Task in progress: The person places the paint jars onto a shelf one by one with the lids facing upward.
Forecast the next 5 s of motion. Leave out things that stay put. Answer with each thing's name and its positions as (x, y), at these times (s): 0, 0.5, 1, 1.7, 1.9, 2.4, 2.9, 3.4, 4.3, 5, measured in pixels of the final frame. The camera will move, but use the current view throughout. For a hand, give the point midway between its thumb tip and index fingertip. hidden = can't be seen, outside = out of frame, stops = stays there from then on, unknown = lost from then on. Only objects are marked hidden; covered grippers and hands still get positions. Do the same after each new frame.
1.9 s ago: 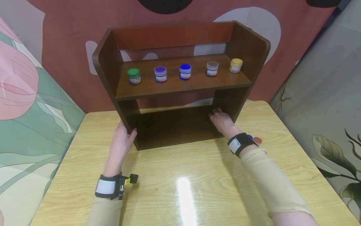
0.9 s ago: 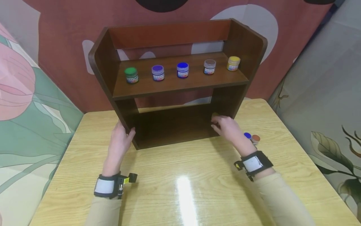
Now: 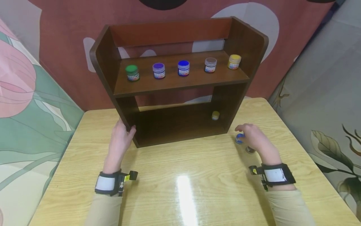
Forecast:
small light blue paint jar: (240, 139) (238, 138) (238, 139) (236, 135) (236, 136) (235, 134) (233, 135) (232, 139) stops
right hand: (239, 135) (238, 138) (240, 138) (236, 134) (235, 135) (236, 135) (232, 136) (230, 141) (233, 141) (233, 139)

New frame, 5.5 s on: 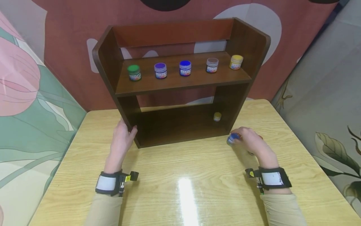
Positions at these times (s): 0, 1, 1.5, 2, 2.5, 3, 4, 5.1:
small light blue paint jar: (232, 139) (225, 135) (222, 133) (216, 130) (212, 128) (210, 124) (202, 120) (201, 119)
right hand: (234, 137) (225, 135) (222, 133) (217, 128) (213, 126) (211, 122) (203, 119) (202, 118)

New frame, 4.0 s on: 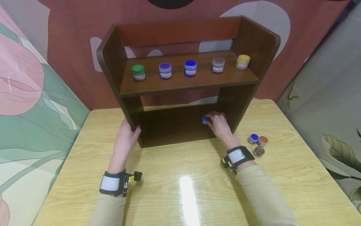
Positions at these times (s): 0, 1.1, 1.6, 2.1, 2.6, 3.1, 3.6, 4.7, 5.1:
right hand: (207, 119) (206, 119) (206, 119) (207, 118) (211, 118) (219, 127) (243, 133) (252, 136) (248, 133)

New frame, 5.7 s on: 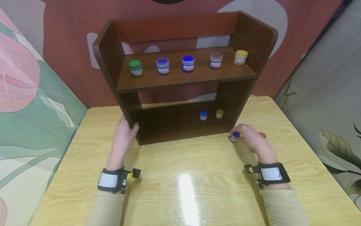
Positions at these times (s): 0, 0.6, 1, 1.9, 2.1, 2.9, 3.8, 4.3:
small dark blue paint jar: (235, 136) (225, 135) (224, 133) (223, 132) (221, 131) (216, 125) (205, 123) (200, 122)
right hand: (235, 136) (226, 135) (225, 133) (224, 131) (222, 131) (217, 124) (206, 122) (201, 121)

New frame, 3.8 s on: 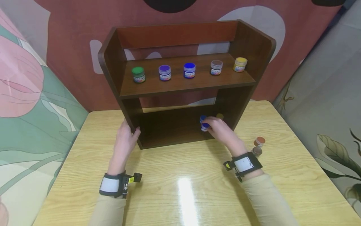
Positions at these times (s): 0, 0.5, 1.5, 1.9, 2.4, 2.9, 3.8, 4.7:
small dark blue paint jar: (205, 127) (200, 126) (191, 124) (188, 124) (187, 123) stops
right hand: (206, 126) (201, 125) (193, 123) (190, 122) (188, 122) (186, 122) (186, 123) (190, 121)

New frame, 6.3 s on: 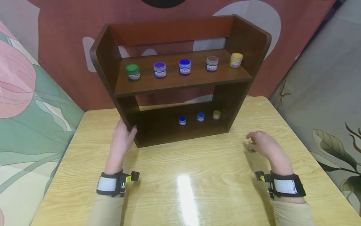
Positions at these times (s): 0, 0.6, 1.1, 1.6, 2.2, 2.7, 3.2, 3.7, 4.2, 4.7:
small dark brown paint jar: (252, 148) (250, 145) (240, 138) (234, 138) (226, 140) (224, 143) (224, 144) (224, 141) (222, 139) (221, 137)
right hand: (249, 142) (251, 147) (239, 138) (235, 140) (225, 141) (224, 144) (225, 144) (225, 141) (224, 138) (222, 136)

